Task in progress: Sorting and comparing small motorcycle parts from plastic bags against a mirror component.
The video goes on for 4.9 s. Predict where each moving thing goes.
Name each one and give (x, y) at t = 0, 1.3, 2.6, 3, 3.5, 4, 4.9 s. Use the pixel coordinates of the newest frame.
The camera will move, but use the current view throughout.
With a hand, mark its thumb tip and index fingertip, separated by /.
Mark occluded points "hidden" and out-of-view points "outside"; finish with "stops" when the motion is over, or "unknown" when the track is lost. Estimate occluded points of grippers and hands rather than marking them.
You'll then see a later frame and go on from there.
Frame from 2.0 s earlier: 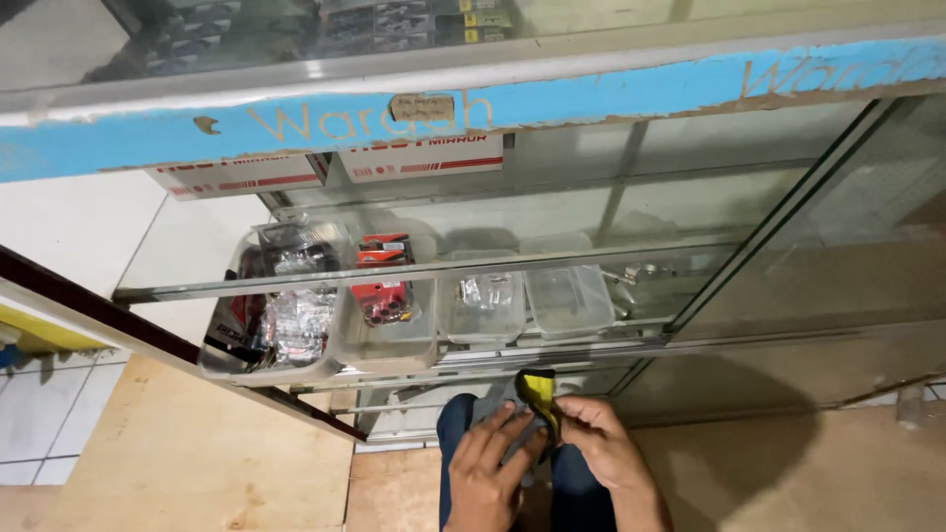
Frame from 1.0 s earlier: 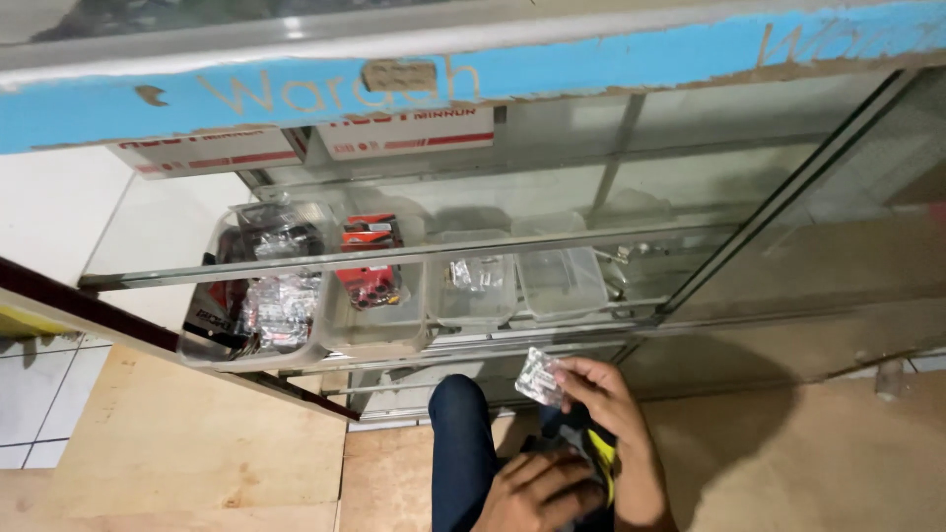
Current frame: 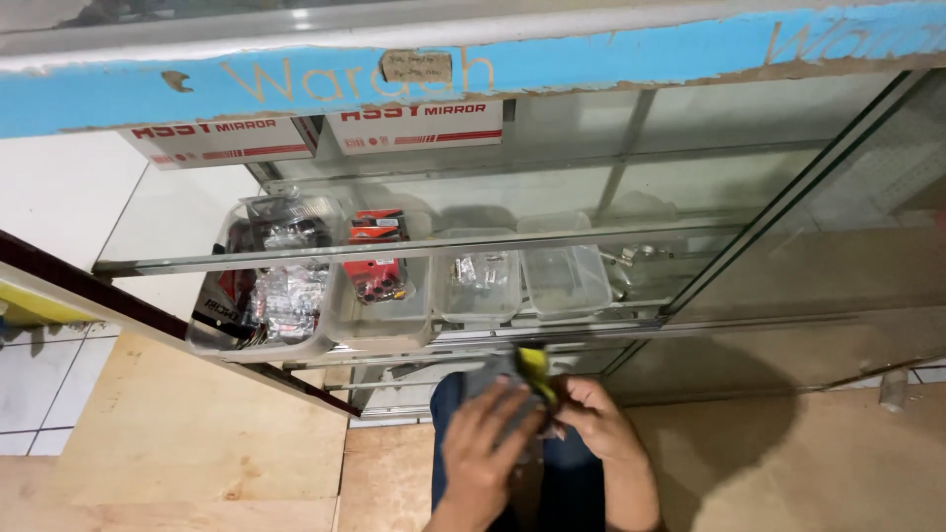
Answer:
gray and yellow cloth: (513, 381) (541, 405) (549, 417) (544, 411) (519, 390) (509, 380) (594, 458)
left hand: (528, 443)/(536, 406) (545, 470)/(555, 454) (549, 493)/(570, 467) (552, 474)/(576, 452) (545, 455)/(554, 430) (525, 445)/(537, 413) (574, 526)/(601, 504)
right hand: (552, 406)/(544, 404) (566, 386)/(553, 367) (590, 356)/(564, 354) (576, 391)/(562, 373) (564, 409)/(552, 383) (560, 401)/(554, 395) (571, 374)/(559, 366)

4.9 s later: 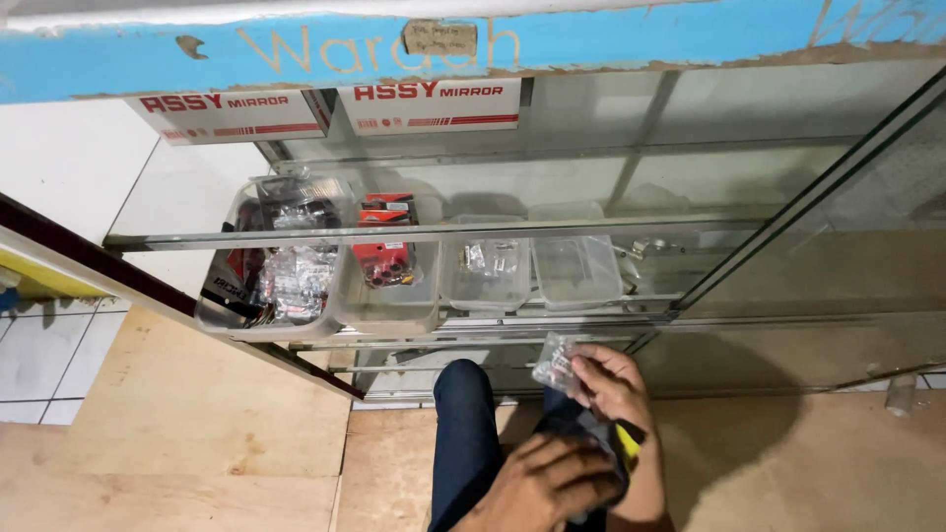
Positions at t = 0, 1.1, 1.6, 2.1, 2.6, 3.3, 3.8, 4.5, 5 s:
gray and yellow cloth: (603, 443) (573, 415) (536, 376) (528, 365) (535, 392) (526, 364) (593, 471) (547, 405) (607, 472)
left hand: (582, 509)/(610, 489) (576, 484)/(600, 462) (548, 440)/(565, 417) (534, 427)/(551, 398) (535, 467)/(557, 442) (534, 431)/(550, 399) outside/(594, 516) (554, 485)/(569, 468) outside/(607, 525)
right hand: (580, 362)/(568, 354) (568, 369)/(557, 364) (573, 387)/(566, 360) (564, 390)/(559, 384) (589, 370)/(578, 363) (562, 400)/(563, 401) (585, 363)/(574, 359) (586, 381)/(571, 369) (576, 354)/(567, 352)

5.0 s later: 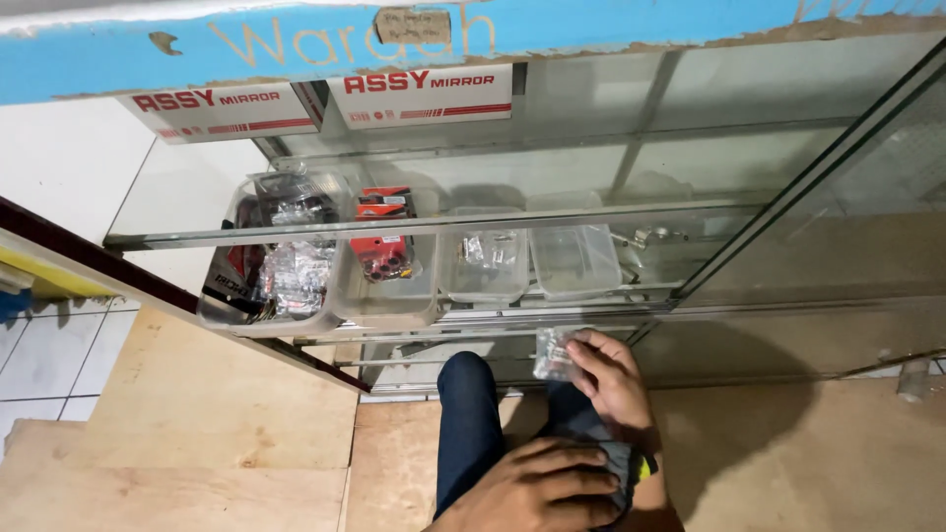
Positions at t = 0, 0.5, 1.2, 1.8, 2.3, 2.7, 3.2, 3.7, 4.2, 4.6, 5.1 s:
gray and yellow cloth: (603, 461) (525, 382) (489, 378) (472, 381) (488, 392) (541, 433) (547, 432) (505, 382) (494, 392) (519, 435) (527, 461)
small clear parts packet: (557, 355) (584, 358) (589, 341) (567, 366) (563, 354) (573, 354) (578, 355) (541, 383) (539, 424) (522, 307) (469, 248)
left hand: (576, 530)/(603, 514) (501, 428)/(519, 385) (488, 402)/(477, 366) (477, 387)/(454, 363) (495, 396)/(473, 377) (553, 440)/(539, 407) (558, 438)/(540, 414) (510, 391)/(495, 364) (477, 387)/(483, 369) (503, 415)/(510, 409) (521, 435)/(518, 430)
right hand: (575, 344)/(566, 342) (602, 348)/(599, 341) (587, 350)/(580, 339) (578, 366)/(567, 359) (573, 350)/(565, 347) (574, 349)/(574, 346) (582, 356)/(582, 351) (540, 380)/(546, 382) (537, 422)/(546, 423) (522, 303)/(520, 294) (467, 248)/(473, 237)

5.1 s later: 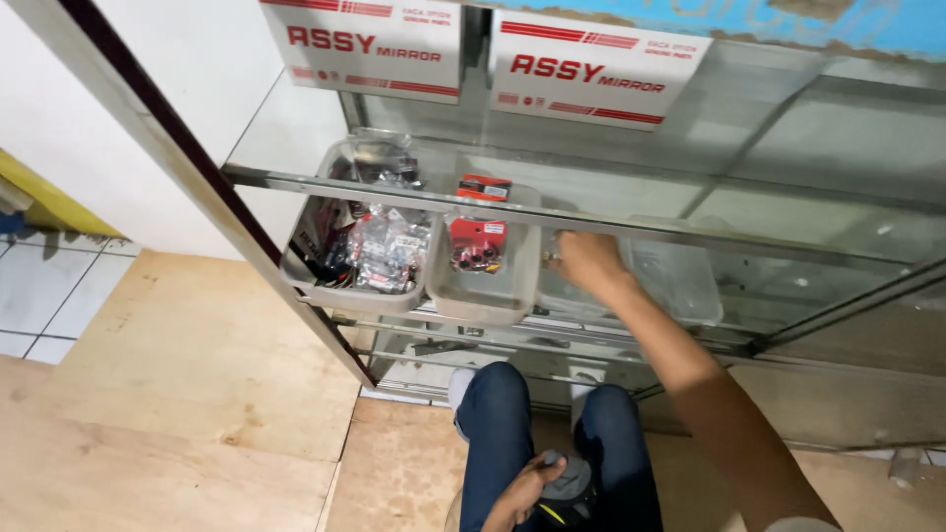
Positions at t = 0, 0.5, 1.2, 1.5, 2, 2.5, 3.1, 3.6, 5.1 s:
gray and yellow cloth: (562, 488) (574, 485) (572, 500) (548, 499) (536, 482) (586, 411) (571, 409) (583, 405) (614, 459)
small clear parts packet: (553, 260) (590, 261) stops
small silvery patterned parts packet: hidden hidden (389, 232) (530, 350) (603, 410) (592, 441) (609, 453) (600, 473) (605, 519)
left hand: (563, 459)/(551, 454) (575, 471)/(559, 464) (569, 486)/(556, 474) (548, 479)/(540, 464) (547, 489)/(530, 453) (589, 445)/(606, 421) (582, 439)/(595, 407) (594, 445)/(613, 417) (621, 508)/(651, 490)
right hand: (560, 260)/(567, 249) (472, 285)/(451, 258) (399, 235)/(399, 227) (543, 345)/(535, 337) (609, 432)/(602, 417) (601, 454)/(592, 445) (626, 469)/(610, 471) (623, 485)/(620, 503) (629, 509)/(629, 517)

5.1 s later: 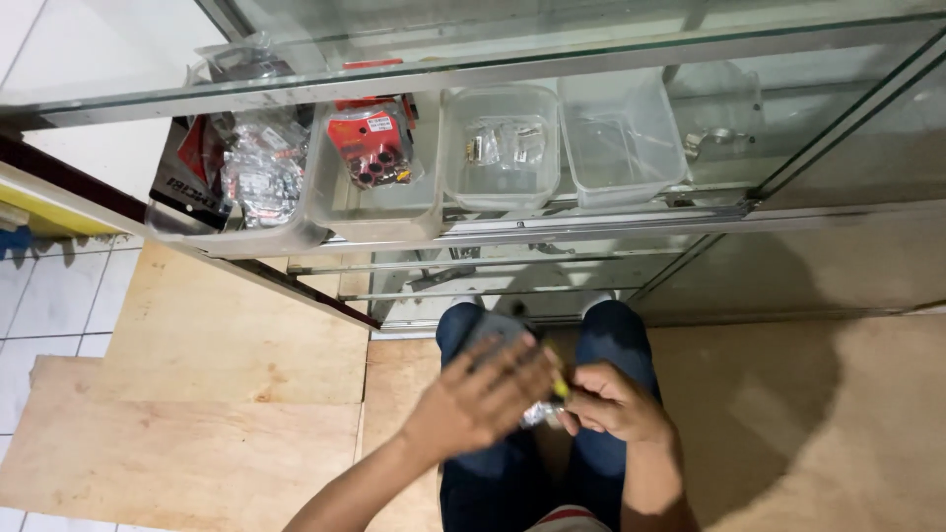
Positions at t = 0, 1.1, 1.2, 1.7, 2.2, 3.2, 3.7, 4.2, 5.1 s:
gray and yellow cloth: (510, 352) (538, 372) (511, 340) (534, 359) (548, 386) (472, 303) (487, 290) (523, 349) (477, 345)
small silvery patterned parts packet: (542, 412) (555, 378) (556, 376) hidden hidden (561, 357) (547, 381) (555, 411) (555, 353)
left hand: (523, 400)/(550, 377) (549, 423)/(571, 407) (525, 385)/(545, 362) (542, 406)/(562, 392) (556, 432)/(580, 418) (497, 344)/(513, 312) (509, 343)/(533, 311) (532, 400)/(563, 378) (500, 381)/(511, 357)
right hand: (566, 398)/(569, 406) (583, 380)/(573, 368) (578, 381)/(567, 380) (580, 377)/(570, 359) (576, 376)/(570, 365) (585, 371)/(567, 370) (568, 383)/(559, 396) (572, 389)/(568, 389) (571, 369)/(557, 372)

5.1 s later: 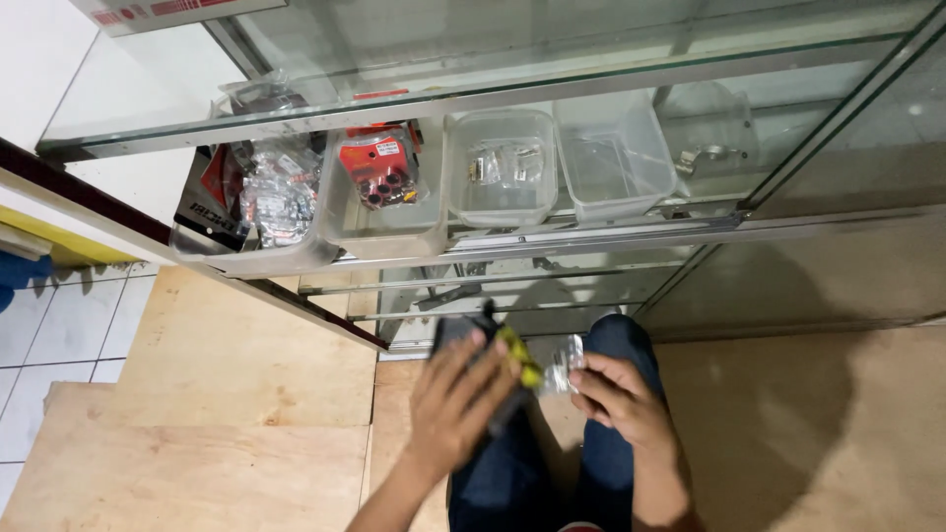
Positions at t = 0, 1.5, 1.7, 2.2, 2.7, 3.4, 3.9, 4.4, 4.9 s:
gray and yellow cloth: (482, 352) (528, 342) (482, 321) (486, 314) (491, 311) (554, 377) (531, 369) (538, 368) (510, 345)
small silvery patterned parts packet: (560, 365) (568, 377) (563, 372) (564, 394) (589, 404) (575, 342) (619, 336) (606, 348) (581, 349)
left hand: (505, 387)/(514, 363) (546, 390)/(565, 371) (508, 360)/(518, 336) (516, 351)/(526, 319) (509, 352)/(529, 318) (557, 411)/(578, 384) (537, 409)/(549, 376) (550, 398)/(556, 379) (529, 372)/(524, 344)
right hand: (576, 380)/(563, 384) (585, 385)/(575, 390) (585, 383)/(572, 390) (584, 395)/(571, 402) (608, 401)/(590, 405) (597, 350)/(573, 358) (610, 345)/(592, 358) (608, 355)/(575, 364) (580, 366)/(569, 376)

